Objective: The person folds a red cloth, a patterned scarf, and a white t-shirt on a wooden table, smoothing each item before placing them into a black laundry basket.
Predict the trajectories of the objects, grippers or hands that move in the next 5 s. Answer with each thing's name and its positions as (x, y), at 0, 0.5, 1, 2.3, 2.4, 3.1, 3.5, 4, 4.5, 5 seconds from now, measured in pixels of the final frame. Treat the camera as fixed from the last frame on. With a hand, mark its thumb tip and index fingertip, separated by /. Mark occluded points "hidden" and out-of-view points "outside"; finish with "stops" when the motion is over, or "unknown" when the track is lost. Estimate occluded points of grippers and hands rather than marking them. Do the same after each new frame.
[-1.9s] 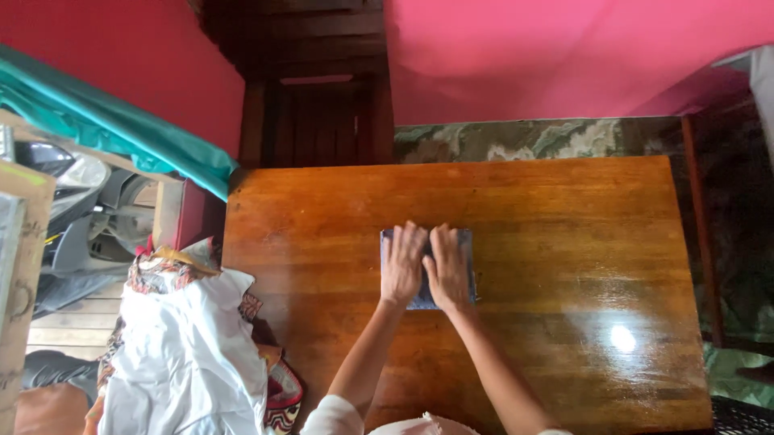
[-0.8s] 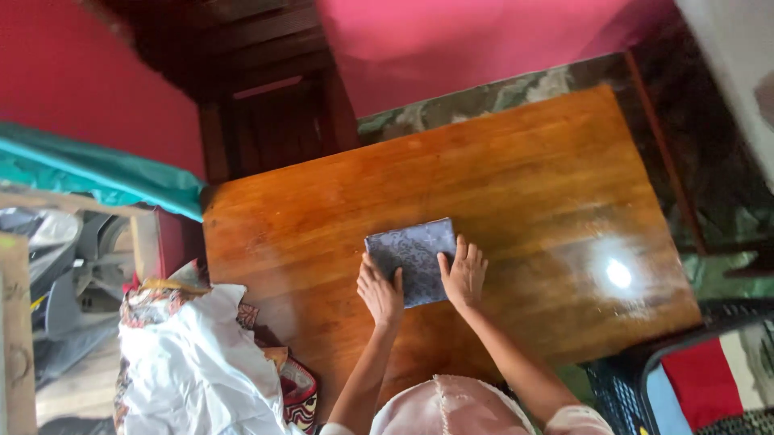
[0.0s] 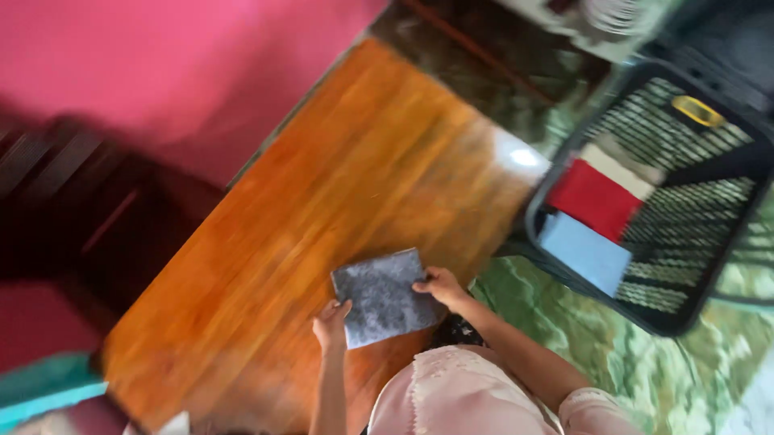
folded gray patterned cloth: (385, 297) (524, 223) (613, 239) (592, 240) (591, 239) (589, 246) (589, 246) hidden hidden hidden
left hand: (350, 300)/(339, 304) (482, 217)/(464, 206) (566, 239)/(567, 220) (564, 247)/(585, 236) (573, 249)/(583, 239) (574, 236)/(580, 236) (442, 257)/(435, 236) (349, 364)/(323, 355) outside outside
right hand: (411, 286)/(418, 282) (546, 233)/(556, 226) (632, 257)/(643, 249) (590, 266)/(596, 227) (592, 264)/(594, 229) (578, 252)/(583, 249) (491, 220)/(486, 196) (366, 309)/(343, 291) (349, 307)/(333, 284) (350, 301)/(336, 277)

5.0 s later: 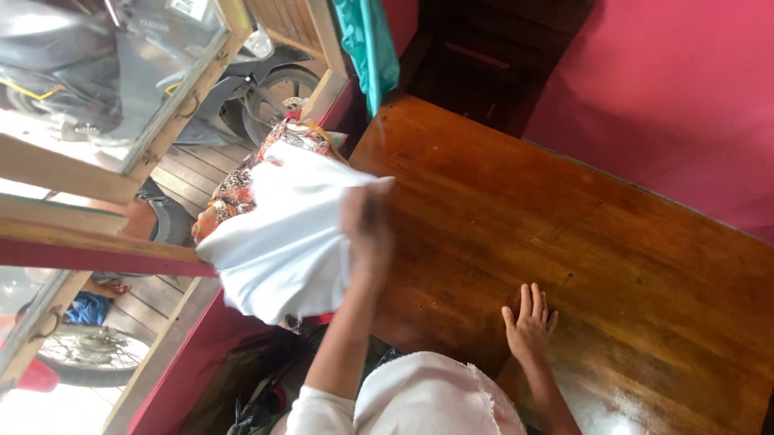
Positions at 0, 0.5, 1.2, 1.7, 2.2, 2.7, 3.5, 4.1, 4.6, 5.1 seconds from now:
white sleeveless t-shirt: (300, 236) (548, 277) (561, 287) (541, 295) (521, 262) (525, 264) (532, 276) (605, 255) (607, 223) (529, 259)
left hand: (383, 199)/(392, 202) (520, 349)/(527, 334) (489, 263)/(487, 264) (462, 233)/(462, 229) (489, 303)/(496, 272) (502, 260)/(503, 260) (446, 235)/(462, 232) (467, 114)/(492, 98) (413, 209)/(447, 205) (409, 260)/(425, 250)
right hand: (507, 306)/(525, 286) (582, 334)/(567, 335) (615, 353)/(605, 362) (635, 350)/(626, 345) (545, 321)/(579, 307) (580, 299)/(579, 298) (642, 363)/(645, 345) outside (768, 374)/(764, 360) (607, 367)/(621, 351)

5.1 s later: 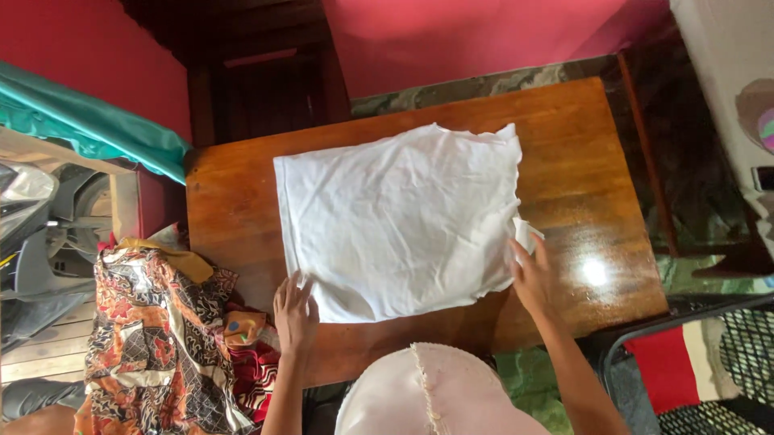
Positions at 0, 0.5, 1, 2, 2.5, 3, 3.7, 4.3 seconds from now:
white sleeveless t-shirt: (403, 224) (410, 223) (409, 223) (416, 227) (414, 228) (418, 226) (418, 235) (423, 235)
left hand: (307, 299)/(313, 280) (319, 319)/(299, 309) (314, 321)/(303, 321) (346, 343)/(349, 334) (344, 340)/(348, 339) (376, 267)/(370, 241) (341, 215)/(329, 193) (335, 184)/(323, 164)
right hand: (514, 265)/(515, 245) (569, 267)/(573, 265) (559, 252)/(564, 253) (488, 306)/(482, 301) (491, 309)/(488, 307) (415, 273)/(410, 247) (519, 156)/(534, 148) (521, 141)/(533, 127)

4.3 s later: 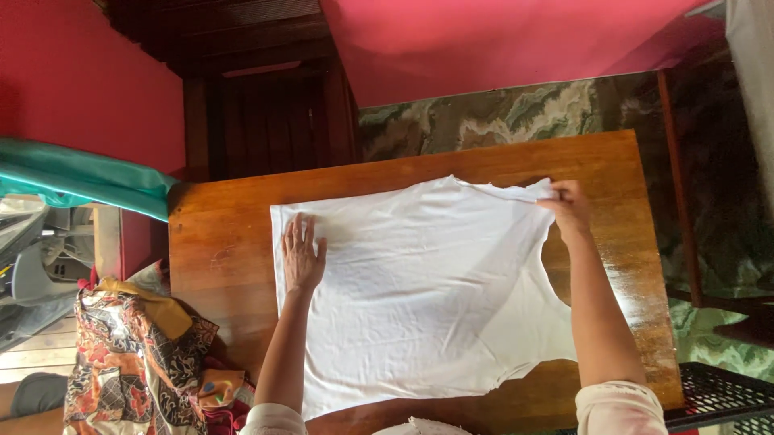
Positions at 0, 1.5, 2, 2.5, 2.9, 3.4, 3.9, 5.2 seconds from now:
left hand: (324, 240)/(313, 217) (340, 233)/(329, 206) (385, 252)/(384, 226) (408, 284)/(405, 255) (318, 298)/(303, 273) (341, 341)/(331, 312) (384, 371)/(383, 340) (299, 424)/(308, 414)
right hand: (537, 199)/(553, 184) (412, 233)/(401, 209) (450, 247)/(445, 221) (444, 268)/(445, 243) (514, 270)/(524, 248) (499, 322)/(508, 293) (419, 364)/(415, 337) (531, 387)/(529, 371)

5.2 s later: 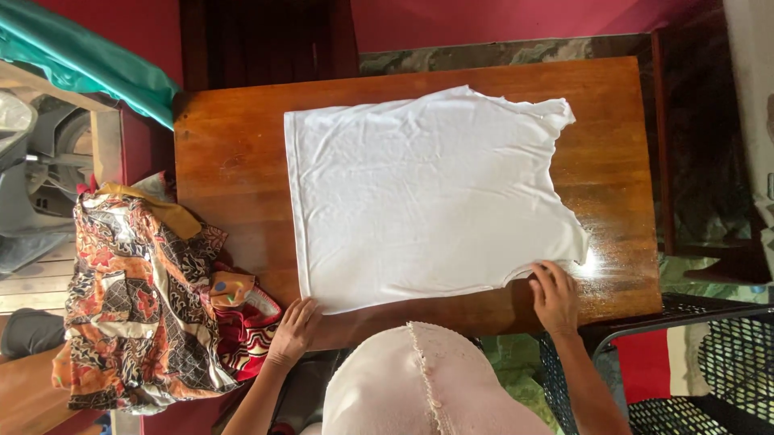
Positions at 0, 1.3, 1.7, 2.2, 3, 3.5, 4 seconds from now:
white sleeveless t-shirt: (426, 199) (422, 190) (424, 174) stops
left hand: (312, 318)/(322, 309) (311, 291)/(315, 289) (299, 217)/(294, 211) (300, 235)/(293, 237) (293, 226)/(292, 231) (297, 222)/(292, 223) (303, 212)/(288, 194)
right hand: (532, 280)/(530, 267) (553, 256)/(548, 254) (551, 193)/(554, 191) (538, 219)/(559, 192) (579, 217)/(584, 216) (571, 211)/(586, 211) (482, 195)/(483, 191)

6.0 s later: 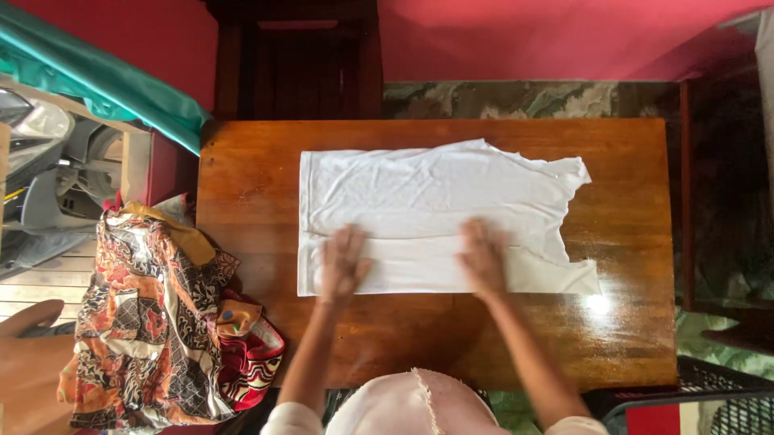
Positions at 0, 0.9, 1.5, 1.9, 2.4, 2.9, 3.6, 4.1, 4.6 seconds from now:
white sleeveless t-shirt: (438, 221) (438, 221) (440, 224) (435, 227) (438, 250) stops
left hand: (370, 263)/(363, 233) (337, 210)/(331, 184) (327, 166)/(331, 150) (322, 179)/(321, 173) (314, 255)/(325, 250) (332, 257)/(333, 246) (367, 246)/(365, 220) (379, 246)/(370, 214) (357, 237)/(352, 211)
right hand: (455, 257)/(460, 227) (548, 205)/(565, 178) (543, 181)/(550, 160) (554, 183)/(557, 179) (568, 237)/(557, 229) (510, 251)/(511, 239) (458, 246)/(460, 227) (514, 234)/(527, 207) (536, 208)/(534, 201)

